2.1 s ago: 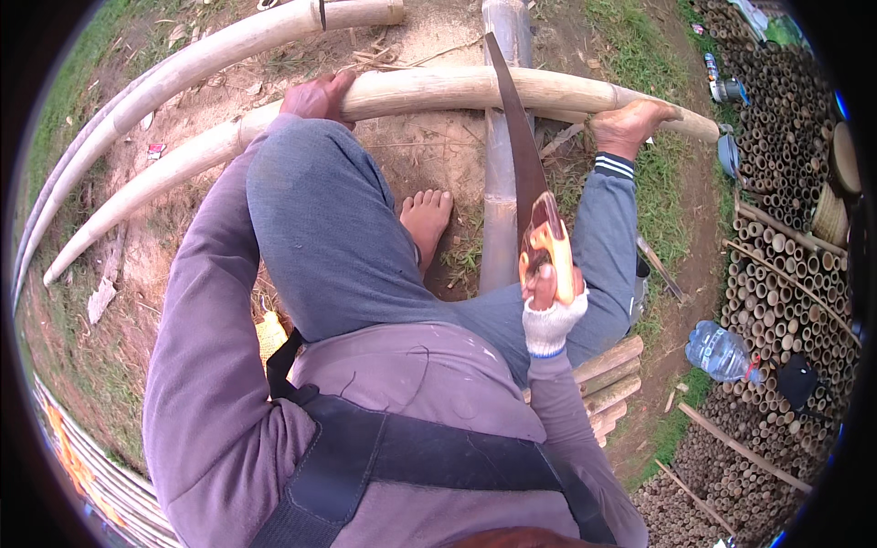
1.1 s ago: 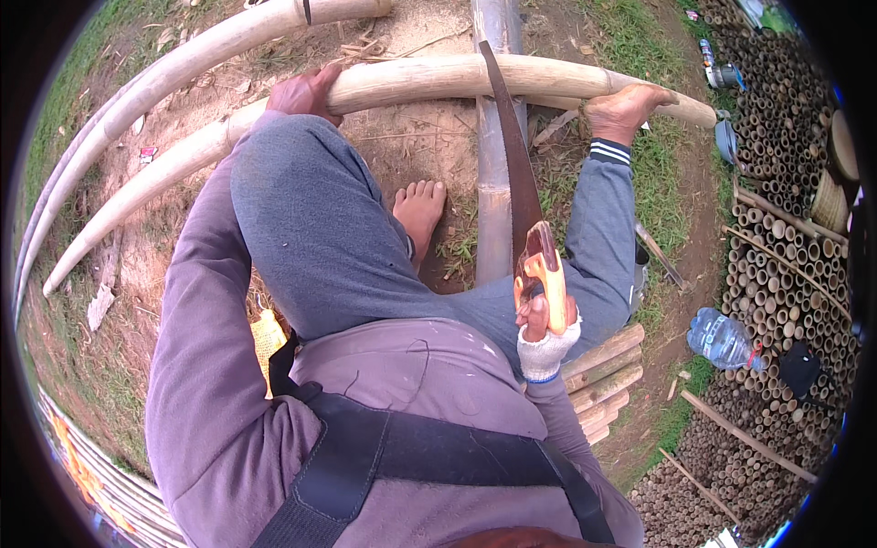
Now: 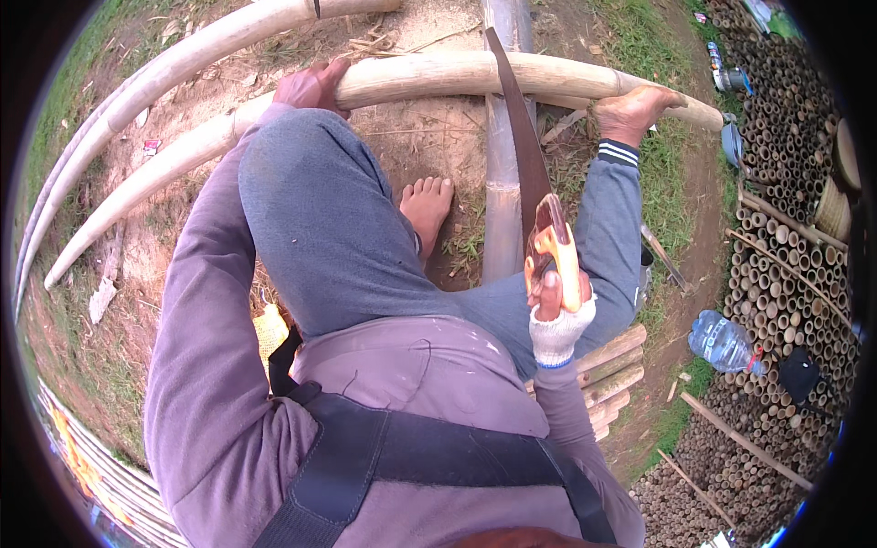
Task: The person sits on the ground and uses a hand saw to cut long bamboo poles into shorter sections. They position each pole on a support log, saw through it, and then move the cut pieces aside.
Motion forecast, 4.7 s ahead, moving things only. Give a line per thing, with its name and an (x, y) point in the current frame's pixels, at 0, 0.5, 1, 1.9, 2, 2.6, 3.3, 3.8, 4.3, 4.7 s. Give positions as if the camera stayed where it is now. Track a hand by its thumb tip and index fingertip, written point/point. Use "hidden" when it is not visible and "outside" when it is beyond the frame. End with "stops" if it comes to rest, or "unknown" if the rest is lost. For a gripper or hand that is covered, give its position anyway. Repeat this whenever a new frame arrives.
hand saw with orange handle: (533, 175) (520, 132) (528, 91) (520, 66) (515, 63) (520, 62) (530, 137) (523, 90) (518, 68) (520, 123)
right hand: (548, 260)/(551, 268) (543, 216)/(547, 225) (536, 163)/(543, 170) (534, 138)/(539, 146) (528, 111)/(534, 119) (531, 106)/(538, 118) (537, 220)/(543, 225) (535, 157)/(541, 162) (526, 107)/(535, 116) (532, 202)/(536, 209)

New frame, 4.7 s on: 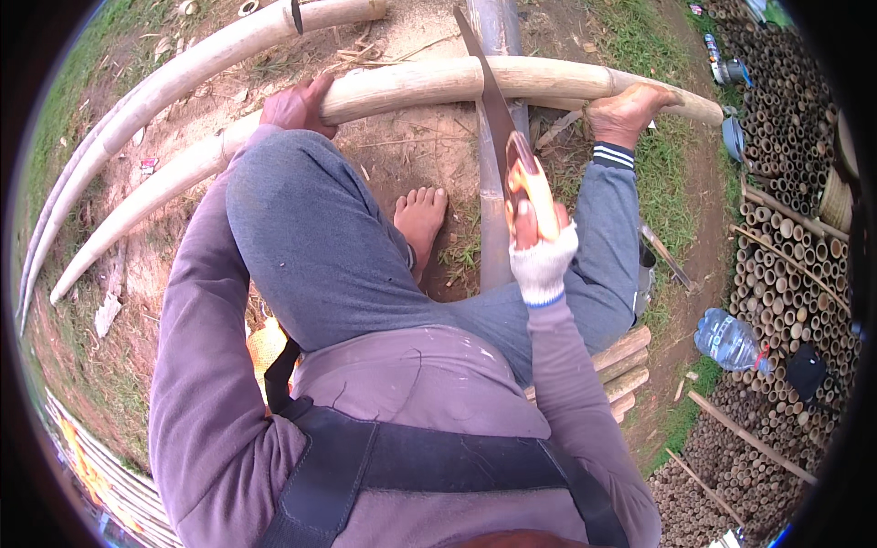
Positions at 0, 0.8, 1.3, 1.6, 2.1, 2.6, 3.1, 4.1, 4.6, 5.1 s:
hand saw with orange handle: (502, 126) (503, 104) (493, 78) (514, 192) (513, 203) (514, 203) (501, 176) (490, 100) (496, 83) (495, 85)
long bamboo pole: (359, 93) (360, 90) (358, 90) (345, 99) (345, 98) (348, 95) (338, 99) (345, 94) (347, 91) (336, 93)
left hand: (330, 132)/(332, 87) (329, 117)/(333, 76) (325, 123)/(328, 83) (319, 129)/(320, 87) (321, 131)/(322, 90) (323, 129)/(323, 87) (316, 134)/(315, 92) (322, 133)/(325, 87) (327, 124)/(328, 78) (323, 124)/(322, 74)
right hand: (520, 207)/(524, 213) (518, 175)/(525, 178) (509, 132)/(519, 140) (537, 282)/(541, 286) (531, 288)/(538, 297) (531, 291)/(540, 301) (522, 256)/(529, 262) (497, 150)/(510, 155) (493, 125)/(506, 136) (489, 120)/(502, 131)

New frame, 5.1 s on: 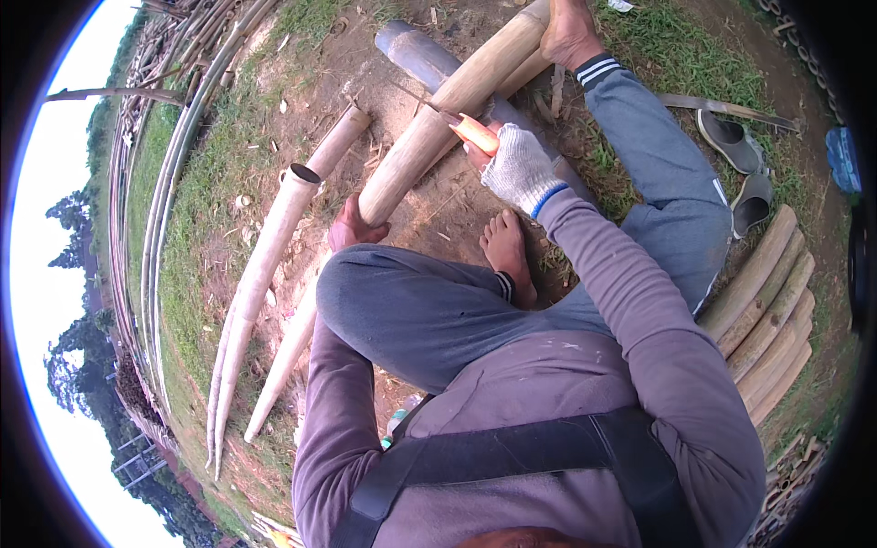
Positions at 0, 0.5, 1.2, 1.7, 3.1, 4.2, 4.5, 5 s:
hand saw with orange handle: (447, 118) (454, 129) (449, 124) (443, 119) (517, 182) (678, 146) (716, 219) (704, 235)
long bamboo pole: (378, 200) (376, 204) (372, 202) (367, 204) (365, 215) (335, 320) (456, 206) (456, 206)
short bamboo section: hidden hidden hidden (519, 48) (519, 48) (519, 48) (521, 37) (633, 38)
left hand: (386, 226)/(359, 195) (384, 230)/(359, 200) (381, 230)/(354, 198) (376, 226)/(348, 192) (377, 229)/(348, 198) (429, 221)/(399, 190) (458, 114)/(421, 94) (572, 132)/(585, 57)
right hand: (464, 145)/(489, 141) (476, 163)/(494, 159) (465, 160)/(487, 154) (457, 151)/(482, 148) (537, 234)/(558, 224) (687, 245)/(699, 239) (708, 265)/(716, 260) (650, 66)/(602, 67)

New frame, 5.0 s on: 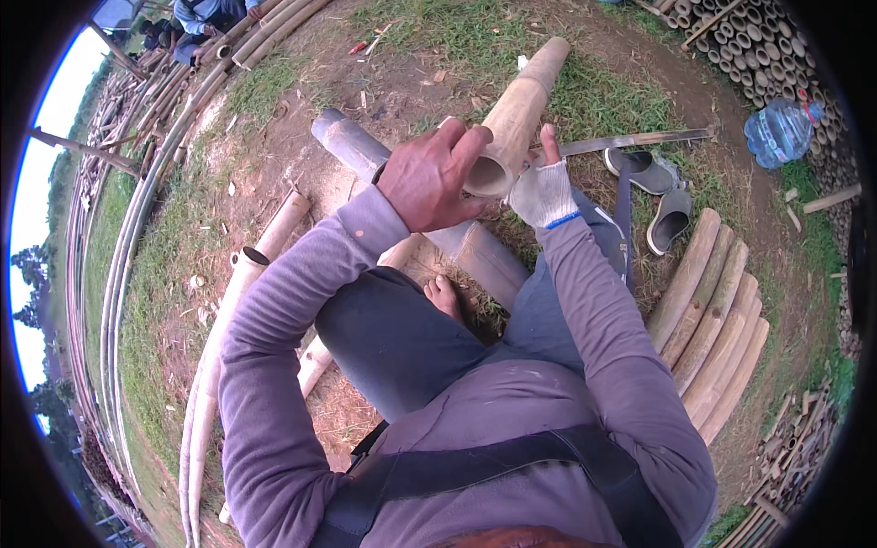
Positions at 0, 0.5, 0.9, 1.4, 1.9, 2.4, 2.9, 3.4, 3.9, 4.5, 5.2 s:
short bamboo section: (518, 112) (663, 288) (655, 303) (713, 350) (736, 423) (735, 422) (702, 360) stops
left hand: (476, 202)/(481, 136) (435, 249)/(449, 202) (417, 234)/(428, 193) (387, 231)/(396, 197) (377, 224)/(384, 190) (375, 230)/(376, 192) (407, 227)/(407, 212) (376, 259)/(370, 224) (388, 239)/(383, 209) (370, 251)/(363, 217) (370, 252)/(362, 217)
right hand: (546, 128)/(507, 136) (667, 345)/(639, 345) (597, 334)/(618, 329) (641, 343)/(674, 339) (696, 434)/(718, 436) (693, 430)/(713, 432) (628, 283)/(647, 262) (523, 209)/(530, 184) stops

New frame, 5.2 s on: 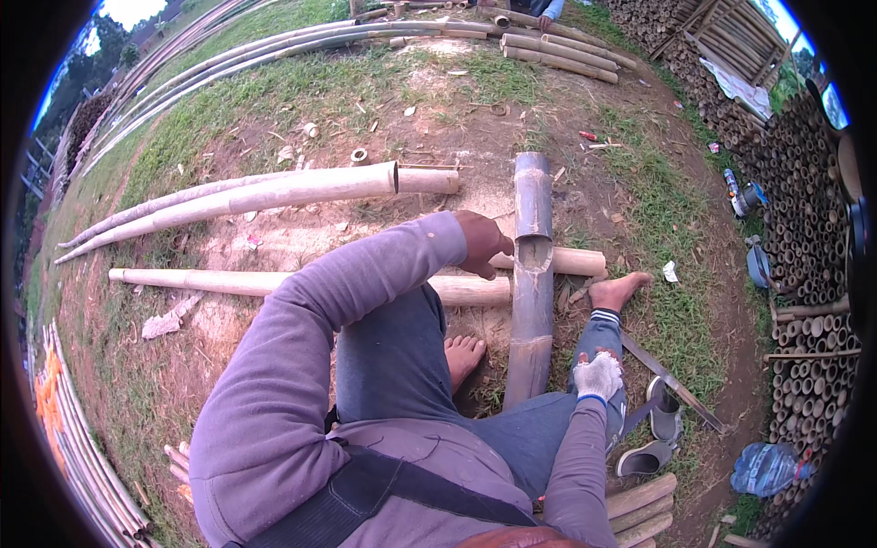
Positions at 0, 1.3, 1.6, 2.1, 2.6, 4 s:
left hand: (488, 278)/(506, 252) (475, 272)/(494, 247) (476, 273)/(496, 248) (478, 274)/(497, 247) (480, 273)/(498, 246) (459, 233)/(462, 218)

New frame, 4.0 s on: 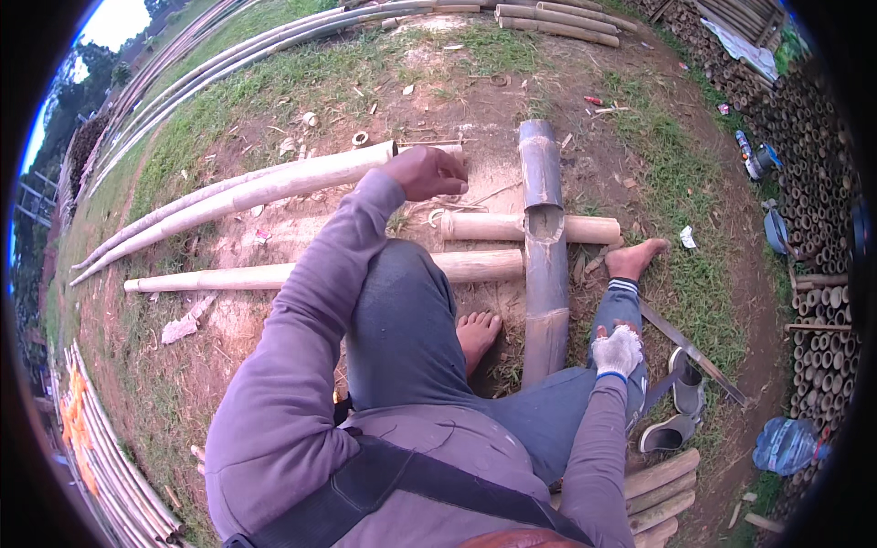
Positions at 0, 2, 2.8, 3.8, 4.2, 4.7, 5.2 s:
long bamboo pole: (277, 277) (533, 218) (526, 215) (542, 214) (541, 211) (536, 212) (533, 214)
thin bamboo measuring strip: (688, 349) (689, 358) (681, 342) (711, 365) (729, 273) (692, 237) (676, 215)
left hand: (459, 202)/(461, 187) (505, 245)/(511, 204) (487, 238)/(485, 198) (493, 239)/(493, 197) stops
right hand: (600, 330)/(616, 325) (687, 336)/(682, 339) (645, 315)/(639, 315) (697, 341)/(693, 335) (678, 287)/(665, 290) (640, 244)/(635, 257) (624, 213)/(652, 231)

